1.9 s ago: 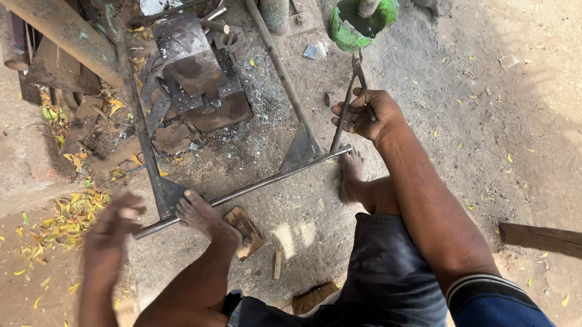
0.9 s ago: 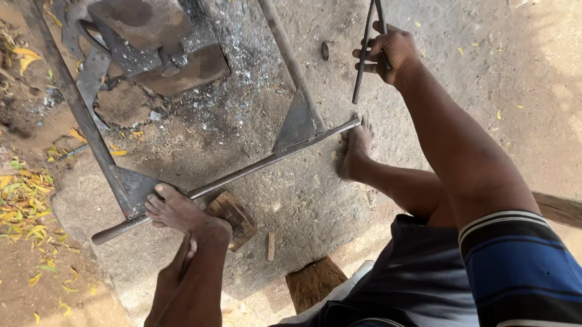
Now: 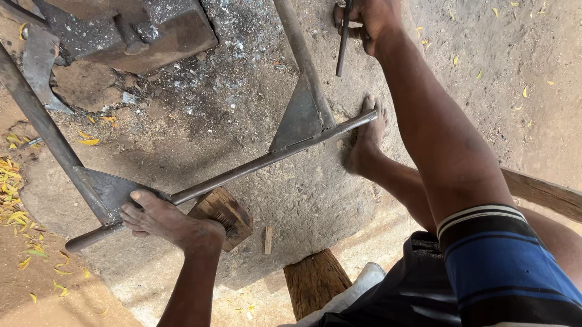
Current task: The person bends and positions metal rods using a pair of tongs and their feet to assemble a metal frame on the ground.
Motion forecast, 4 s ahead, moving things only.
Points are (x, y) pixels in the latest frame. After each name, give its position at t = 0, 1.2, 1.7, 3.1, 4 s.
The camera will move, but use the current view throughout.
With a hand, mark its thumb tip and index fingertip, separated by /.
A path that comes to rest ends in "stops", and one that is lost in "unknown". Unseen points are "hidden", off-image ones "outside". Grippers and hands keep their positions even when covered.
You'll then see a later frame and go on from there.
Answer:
long iron tongs: (347, 14) (224, 82) (223, 107) (198, 68) (209, 73)
left hand: (214, 207)/(141, 197) outside outside/(90, 326) (189, 312)/(175, 286) (213, 250)/(194, 251)
right hand: (350, 11)/(351, 6) (263, 134)/(235, 86) (259, 160)/(240, 116) (236, 152)/(236, 91) (287, 142)/(256, 79)

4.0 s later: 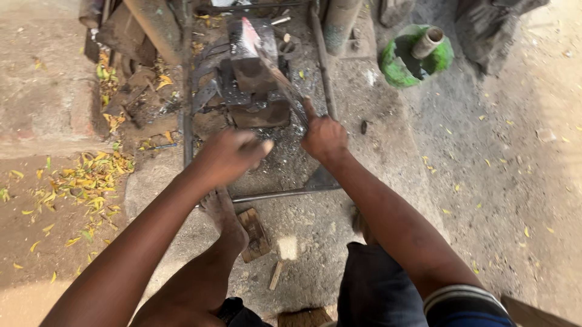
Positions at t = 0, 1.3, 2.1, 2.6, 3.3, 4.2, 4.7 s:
long iron tongs: (286, 88) (282, 83) (282, 80) (283, 81) (282, 98) (274, 100) (277, 102)
red-hot square metal plate: (250, 34) hidden hidden hidden (251, 46) (245, 37) (246, 41)
left hand: (268, 148)/(251, 162) (298, 78)/(312, 92) (297, 76)/(309, 88) (298, 77)/(310, 88) (292, 93)/(299, 112) (285, 106)/(286, 117) (290, 108)/(290, 124)
right hand: (313, 135)/(306, 98) (308, 128)/(299, 96) (307, 127)/(301, 103) (308, 128)/(304, 105) (292, 135)/(287, 120) (278, 135)/(276, 125) (284, 134)/(290, 131)

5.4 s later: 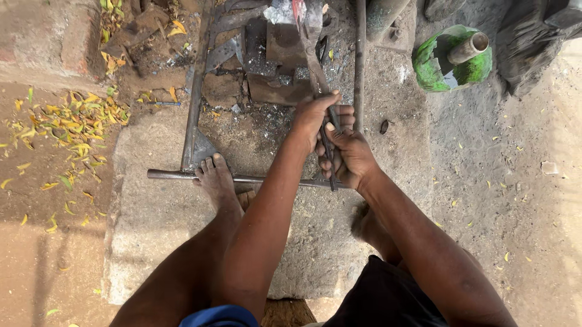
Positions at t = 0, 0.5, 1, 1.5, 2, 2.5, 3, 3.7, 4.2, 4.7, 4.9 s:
long iron tongs: (321, 91) (322, 86) (323, 87) (327, 95) (325, 93) (320, 93) (321, 92) (341, 84) (340, 84) (326, 86) (323, 90)
red-hot square metal plate: (296, 9) (300, 14) (301, 16) (314, 18) (310, 14) (306, 15) (305, 10) (308, 16) (307, 16) (302, 12) (306, 11)
left hand: (336, 90)/(341, 97) (339, 81)/(340, 102) (338, 79)/(340, 100) (338, 89)/(330, 108) (335, 98)/(330, 106) (329, 101)/(327, 110) (328, 98)/(328, 108) (339, 99)/(359, 101) (342, 104)/(360, 104) (340, 96)/(340, 112) (336, 101)/(336, 112)
right hand: (329, 123)/(323, 136) (331, 127)/(328, 134) (331, 126)/(329, 133) (341, 131)/(327, 145) (325, 145)/(324, 142) (324, 143)/(323, 136) (324, 138)/(318, 121) (351, 137)/(363, 97) (356, 142)/(365, 100) (333, 135)/(331, 126) (327, 135)/(323, 114)

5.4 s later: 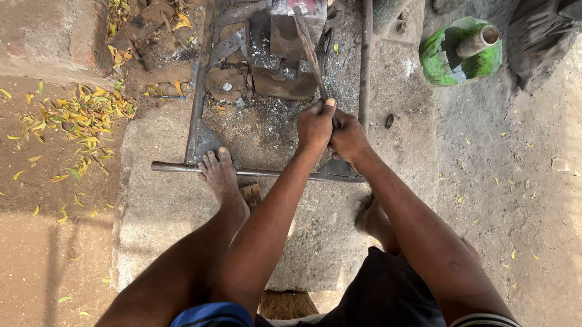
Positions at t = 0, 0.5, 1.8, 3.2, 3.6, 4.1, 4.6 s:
red-hot square metal plate: (301, 5) (310, 9) (301, 16) (303, 17) (303, 17) (315, 11) (314, 5)
left hand: (333, 101)/(334, 113) (338, 101)/(338, 115) (343, 86)/(347, 100) (349, 82)/(349, 97) (349, 85)/(349, 101) (345, 80)/(337, 101) (338, 89)/(332, 99)
right hand: (325, 131)/(319, 121) (328, 134)/(325, 120) (336, 129)/(329, 137) (338, 129)/(335, 131) (339, 134)/(334, 142) (343, 120)/(330, 138) (327, 126)/(324, 124)

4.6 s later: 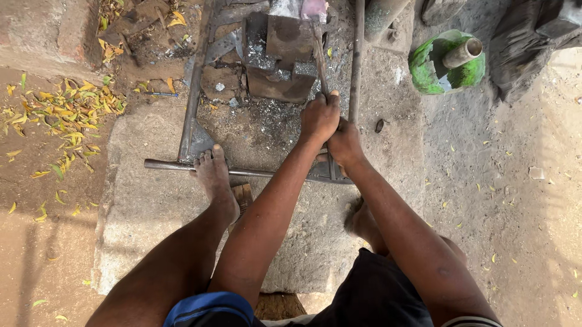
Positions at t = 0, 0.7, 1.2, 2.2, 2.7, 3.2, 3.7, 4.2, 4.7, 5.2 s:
red-hot square metal plate: (314, 8) (303, 15) (305, 15) (310, 14) hidden hidden hidden hidden hidden hidden
left hand: (335, 92)/(328, 102) (327, 92)/(321, 96) (326, 89)/(324, 98) (280, 43)/(280, 40) (297, 91)/(273, 70) (317, 85)/(320, 101) (333, 83)/(342, 96) (332, 87)/(340, 102) (334, 91)/(339, 106) (328, 94)/(322, 102)
right hand: (324, 128)/(321, 126) (320, 128)/(318, 117) (316, 120)/(313, 119) (322, 138)/(317, 134) (317, 124)/(318, 102) (322, 118)/(319, 128) (327, 118)/(327, 124) (327, 122)/(325, 129) (329, 123)/(327, 130) (318, 138)/(318, 133)

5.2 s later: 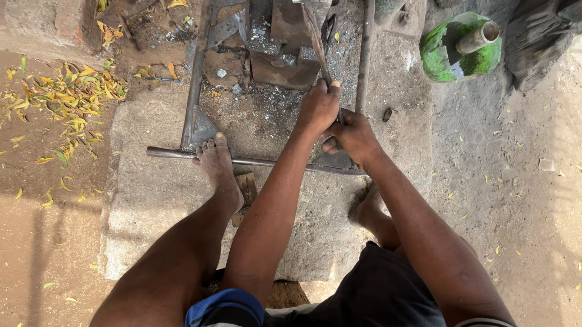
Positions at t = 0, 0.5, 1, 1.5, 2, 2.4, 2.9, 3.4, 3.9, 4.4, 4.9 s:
long iron tongs: (325, 71) (324, 73) (323, 81) (324, 86) (419, 144) (423, 174) (423, 167) (427, 167) (419, 158) (371, 92) (363, 78)
red-hot square metal plate: hidden hidden (309, 5) (309, 5) (386, 86) (424, 126) (422, 120) (419, 113) (416, 106) hidden hidden
left hand: (335, 84)/(329, 92) (333, 88)/(328, 92) (334, 107)/(330, 110) (306, 109)/(289, 113) (213, 175)/(212, 166) (224, 179)/(231, 158) (216, 185)/(230, 170) (214, 187)/(227, 173) (226, 182)/(236, 166) (347, 128)/(333, 135) (391, 86)/(395, 94)
right hand: (325, 131)/(324, 125) (320, 119)/(320, 119) (324, 135)/(325, 132) (320, 133)/(324, 112) (410, 171)/(410, 157) (417, 198)/(416, 193) (418, 186)/(417, 182) (423, 184)/(420, 181) (414, 184)/(412, 178) (376, 143)/(385, 111) (382, 136)/(386, 95)

